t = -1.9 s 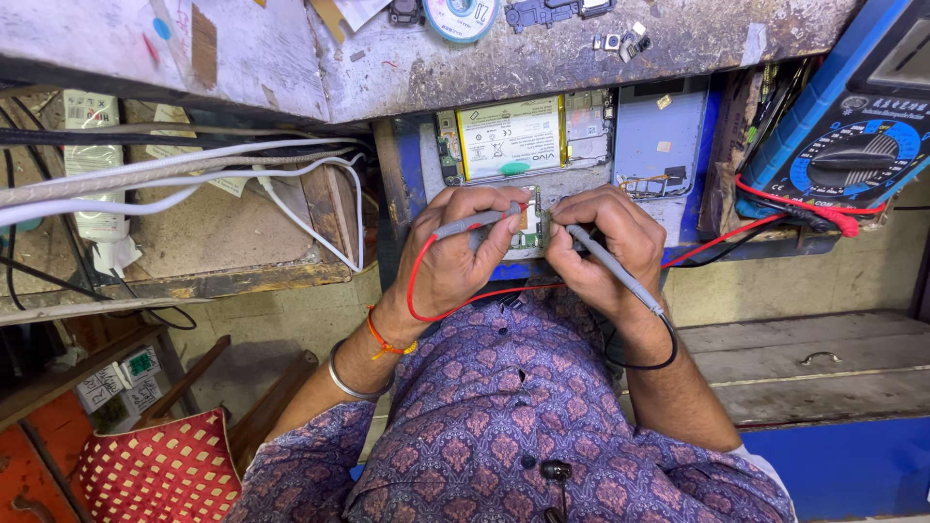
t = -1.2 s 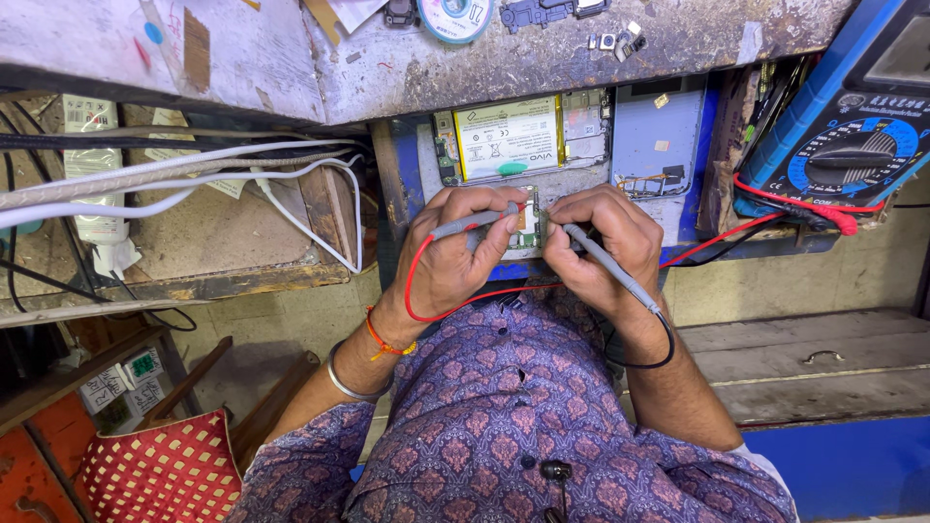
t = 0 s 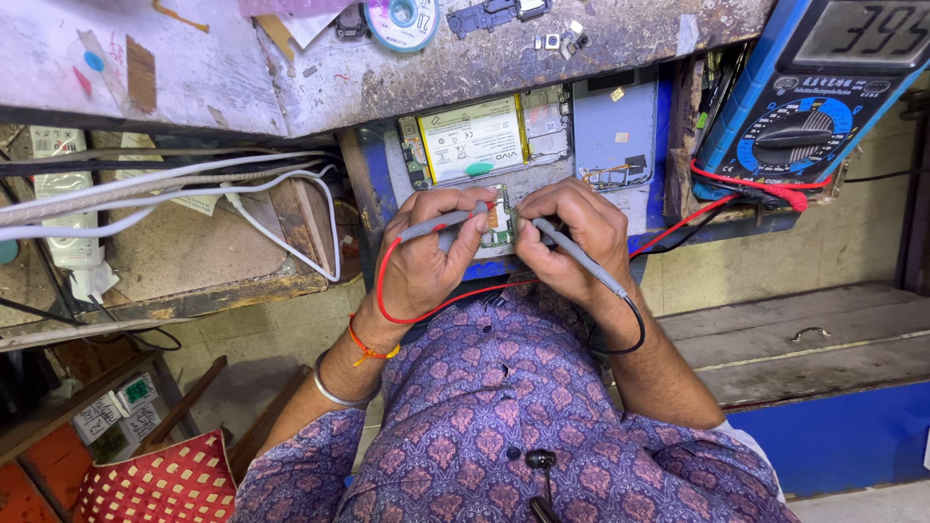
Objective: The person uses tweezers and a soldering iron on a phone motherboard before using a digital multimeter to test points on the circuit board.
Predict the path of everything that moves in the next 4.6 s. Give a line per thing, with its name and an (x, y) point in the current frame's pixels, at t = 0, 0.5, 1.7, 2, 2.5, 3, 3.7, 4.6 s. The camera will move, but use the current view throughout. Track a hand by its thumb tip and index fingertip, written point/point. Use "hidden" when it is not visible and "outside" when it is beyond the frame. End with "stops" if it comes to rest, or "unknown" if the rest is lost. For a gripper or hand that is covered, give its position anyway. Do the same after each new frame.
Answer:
grey multimeter probe with red lead: (439, 224) (437, 225) (443, 223) (432, 230) (438, 226) (445, 213) (408, 355) hidden
grey multimeter probe with black lead: (575, 253) (573, 257) (567, 259) (564, 259) (600, 240) (630, 213) (609, 248) (556, 276)
left hand: (484, 218)/(469, 203) (485, 219)/(469, 204) (491, 220)/(477, 202) (480, 220)/(468, 204) (478, 224)/(461, 204) (464, 194)/(470, 161) (416, 324)/(418, 312) (497, 187)/(494, 151)
right hand: (524, 221)/(534, 214) (523, 221)/(536, 215) (528, 223)/(540, 214) (517, 228)/(527, 220) (535, 206)/(546, 191) (592, 169)/(603, 141) (564, 199)/(571, 187) (529, 242)/(525, 242)

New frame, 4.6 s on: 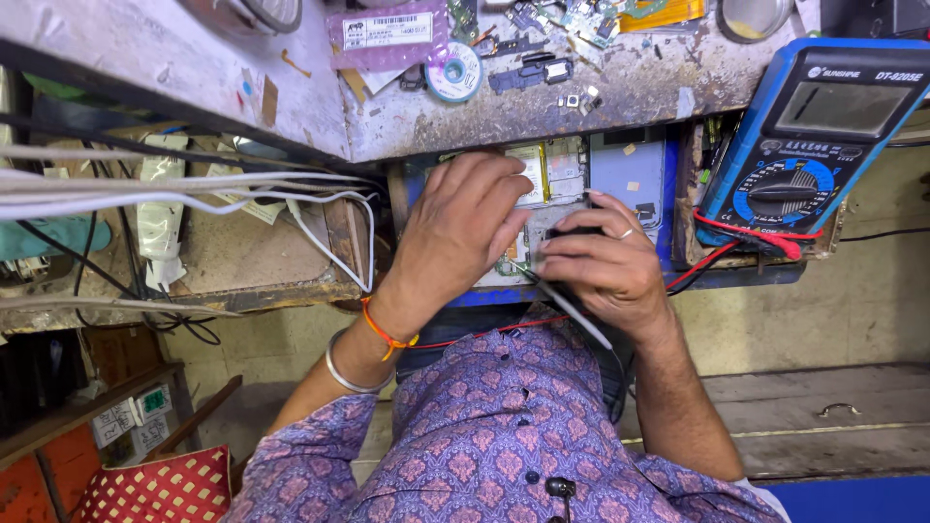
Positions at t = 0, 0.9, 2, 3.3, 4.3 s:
grey multimeter probe with black lead: (570, 311) (517, 333) stops
green phone motherboard: (514, 254) (514, 254) hidden (513, 198) (509, 193)
left hand: (523, 219)/(523, 188) (506, 212)/(500, 202) (520, 278)/(534, 230) (488, 229)/(488, 201) (289, 142)/(236, 104)
right hand: (547, 272)/(544, 270) (564, 203)/(569, 185) (585, 217)/(590, 210) (533, 236)/(535, 199) (535, 232)/(530, 198)

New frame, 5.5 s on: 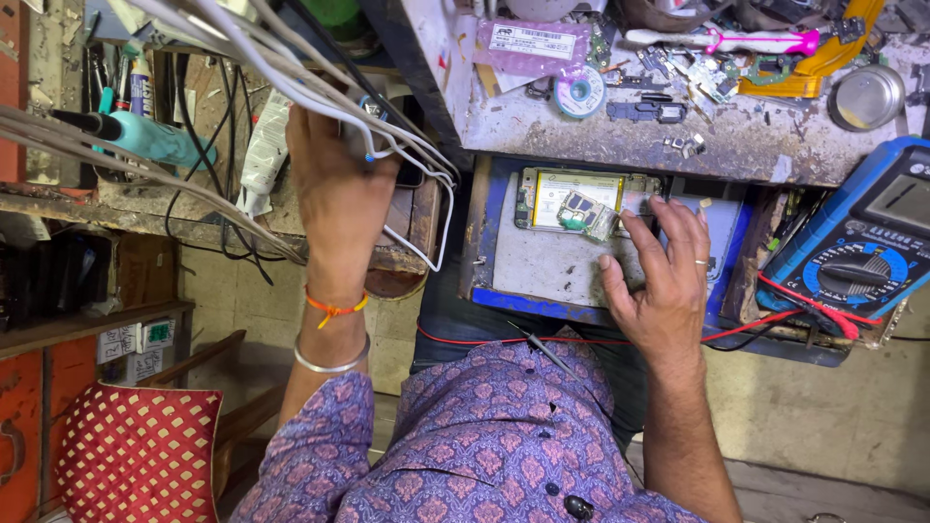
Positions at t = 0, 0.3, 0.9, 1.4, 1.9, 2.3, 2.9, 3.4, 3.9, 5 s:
black smartphone: (389, 145) (371, 136) stops
left hand: (389, 147)/(345, 93) (417, 171)/(367, 121) (407, 170)/(332, 103) (358, 163)/(316, 105) (361, 163)/(351, 117) (338, 162)/(322, 119) (321, 174)/(311, 120) (340, 156)/(311, 104) (356, 156)/(309, 95) (322, 174)/(313, 127)

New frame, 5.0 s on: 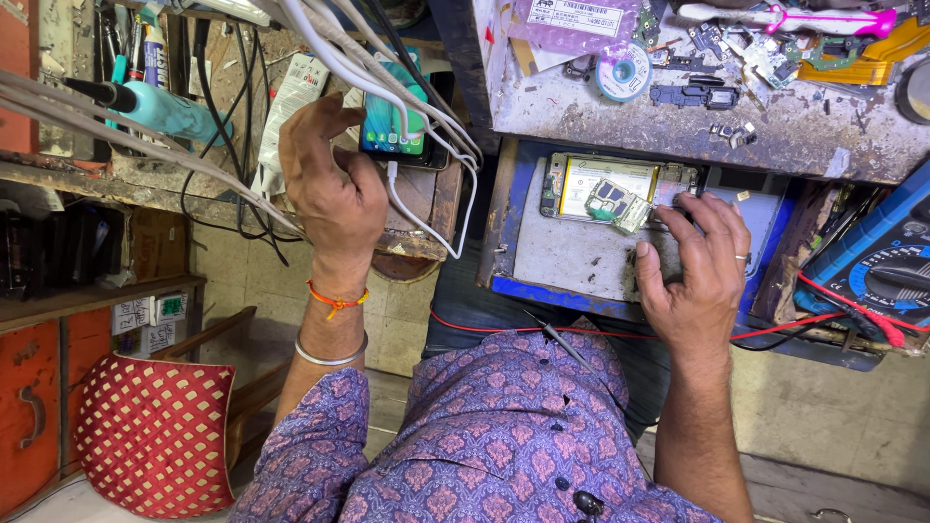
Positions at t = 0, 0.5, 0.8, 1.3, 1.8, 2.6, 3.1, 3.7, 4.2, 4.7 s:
left hand: (342, 150)/(334, 99) (336, 147)/(337, 101) (341, 141)/(336, 92) (346, 144)/(348, 103) (349, 146)/(358, 102) (544, 271)/(561, 257) (570, 245)/(568, 234) (576, 243)/(588, 217) (605, 241)/(621, 187) (616, 239)/(648, 190)
right hand: (643, 245)/(663, 212) (644, 246)/(664, 213) (643, 246)/(662, 212) (646, 246)/(664, 212) (646, 247)/(664, 213) (643, 246)/(661, 212) (643, 245)/(663, 215) (648, 246)/(667, 216) (661, 246)/(679, 215) (735, 263)/(771, 244)

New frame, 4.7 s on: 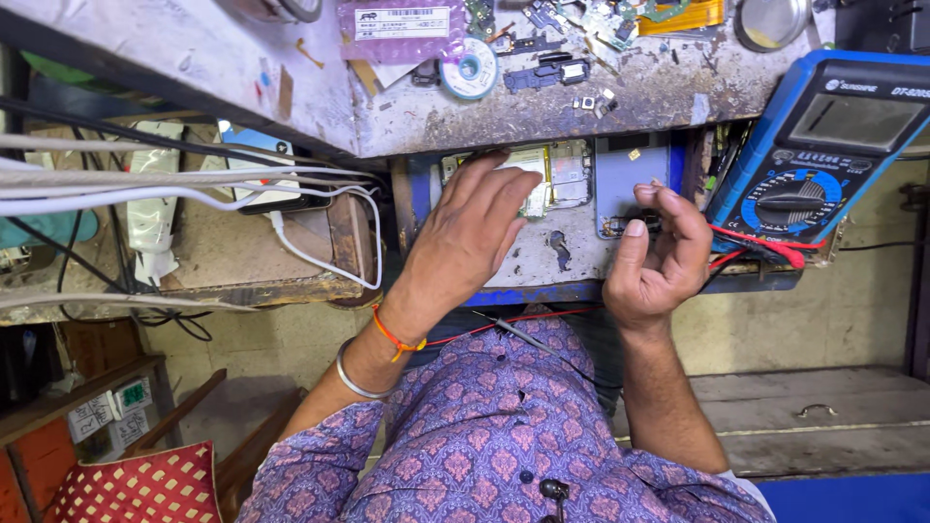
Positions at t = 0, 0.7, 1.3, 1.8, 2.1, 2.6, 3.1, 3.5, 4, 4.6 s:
green phone motherboard: (524, 210) (516, 225) (563, 223) (564, 243) (556, 245) (565, 257) (574, 263) (576, 266) (575, 268) (501, 228)
left hand: (520, 227)/(532, 174) (521, 229)/(520, 192) (552, 233)/(553, 178) (544, 258)/(542, 207) (538, 262)/(536, 206) (543, 281)/(544, 221) (549, 292)/(549, 230) (551, 292)/(552, 237) (550, 291)/(550, 241) (475, 227)/(492, 190)
right hand: (639, 220)/(665, 195) (627, 231)/(659, 207) (542, 276)/(603, 226) (579, 259)/(608, 221) (573, 264)/(610, 225) (586, 276)/(615, 231) (595, 282)/(622, 236) (594, 280)/(626, 238) (585, 281)/(625, 248) (591, 276)/(610, 245)

